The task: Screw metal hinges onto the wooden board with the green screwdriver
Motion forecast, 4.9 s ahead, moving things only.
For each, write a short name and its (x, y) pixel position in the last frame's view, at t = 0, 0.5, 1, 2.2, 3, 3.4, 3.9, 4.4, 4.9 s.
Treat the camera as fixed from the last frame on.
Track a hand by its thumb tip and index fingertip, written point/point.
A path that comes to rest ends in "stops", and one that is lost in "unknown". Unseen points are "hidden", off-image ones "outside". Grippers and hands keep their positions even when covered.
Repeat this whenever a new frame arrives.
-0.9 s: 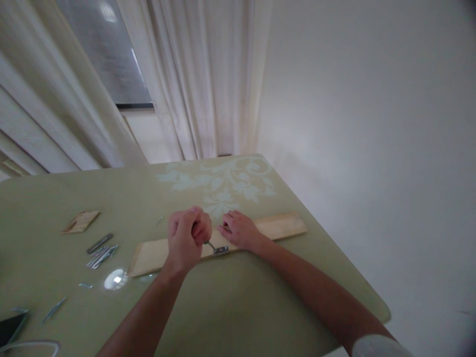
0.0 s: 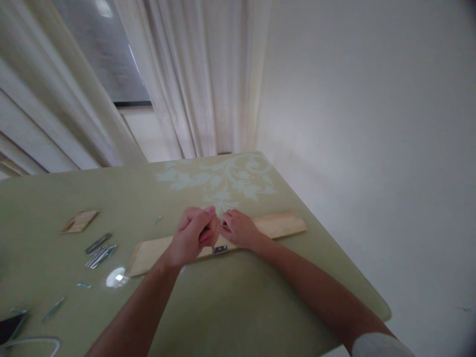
green screwdriver: (205, 235) (207, 239) (210, 227) (213, 230) (209, 233) (211, 230) (211, 234) (211, 232) (214, 230)
left hand: (214, 204)/(199, 237) (200, 197)/(200, 228) (212, 198)/(212, 217) (226, 204)/(207, 232) (222, 208)/(199, 235) (209, 202)/(217, 223) (219, 208)/(199, 234) (218, 202)/(207, 234) (215, 200)/(219, 228)

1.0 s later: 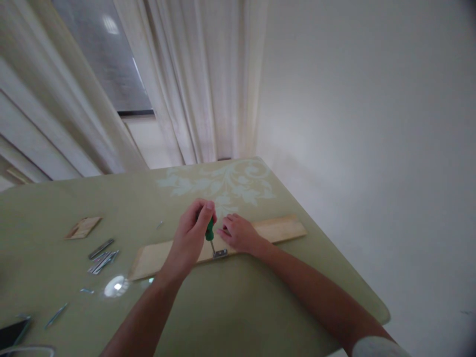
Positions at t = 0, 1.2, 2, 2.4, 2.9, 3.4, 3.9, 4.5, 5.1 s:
green screwdriver: (210, 231) (213, 234) (208, 237) (210, 233) (210, 237) (210, 235) (213, 234) (208, 231) (184, 215)
left hand: (211, 203)/(211, 221) (224, 209)/(207, 236) (220, 212)/(199, 239) (208, 207)/(216, 227) (218, 212)/(199, 238) (217, 206)/(206, 238) (214, 204)/(218, 232) (225, 216)/(213, 239) (199, 210)/(197, 230)
right hand: (218, 232)/(223, 231) (218, 232)/(222, 230) (218, 233)/(223, 231) (219, 232)/(223, 231) (219, 232)/(224, 231) (219, 232)/(223, 230) (219, 232)/(223, 231) (218, 233)/(220, 231) (238, 258)/(223, 232)

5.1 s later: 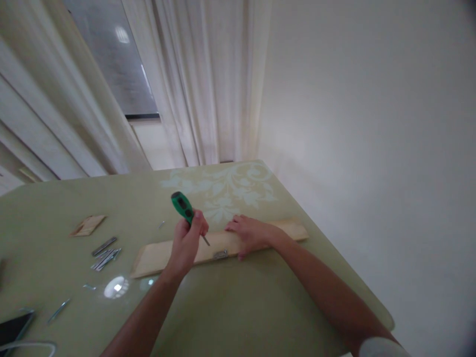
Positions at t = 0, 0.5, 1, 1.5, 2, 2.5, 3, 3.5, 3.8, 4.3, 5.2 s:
green screwdriver: (187, 213) (189, 235) (207, 233) (208, 246) (190, 236) (238, 253) (239, 215) (235, 213) (233, 212) (232, 216) (233, 221)
left hand: (201, 209)/(199, 228) (199, 240)/(194, 240) (211, 238)/(201, 236) (201, 246)/(204, 241) (197, 242)/(196, 242) (238, 265)/(240, 261) (216, 255)/(220, 239) (232, 249)/(233, 243) (232, 244)/(232, 244) stops
right hand: (239, 260)/(224, 233) (238, 242)/(239, 243) (231, 245)/(240, 240) (231, 244)/(239, 239) (229, 261)/(227, 243) (238, 243)/(232, 238) (231, 194)/(240, 203) (223, 196)/(233, 205) (224, 194)/(232, 204) (222, 203)/(228, 210) (225, 230)/(235, 217)

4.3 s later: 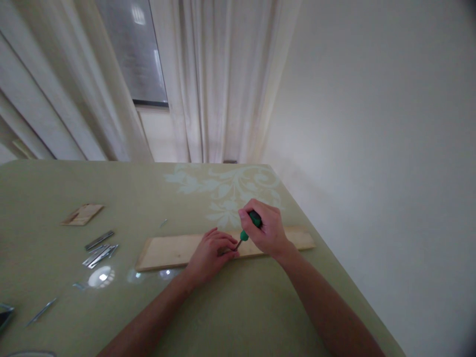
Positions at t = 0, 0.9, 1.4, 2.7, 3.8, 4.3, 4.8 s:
green screwdriver: (248, 228) (247, 233) (246, 229) (245, 233) (248, 230) (237, 232) (239, 232)
right hand: (240, 212)/(243, 220) (239, 242)/(249, 227) (243, 240)/(250, 227) (247, 236)/(251, 233) (243, 239)/(249, 232) (230, 244)/(229, 227) (241, 236)/(231, 213)

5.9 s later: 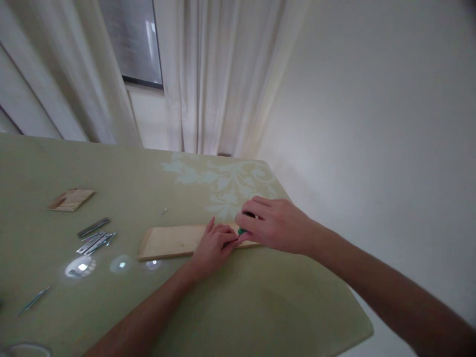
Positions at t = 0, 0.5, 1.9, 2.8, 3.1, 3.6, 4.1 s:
green screwdriver: (245, 226) (252, 226) (249, 219) (251, 228) (248, 232) (243, 233) (256, 224)
right hand: (241, 234)/(242, 226) (254, 227)/(256, 223) (253, 226)/(257, 221) (253, 226)/(255, 226) (257, 226)/(261, 227) (251, 227)/(253, 229) (257, 234)/(257, 228)

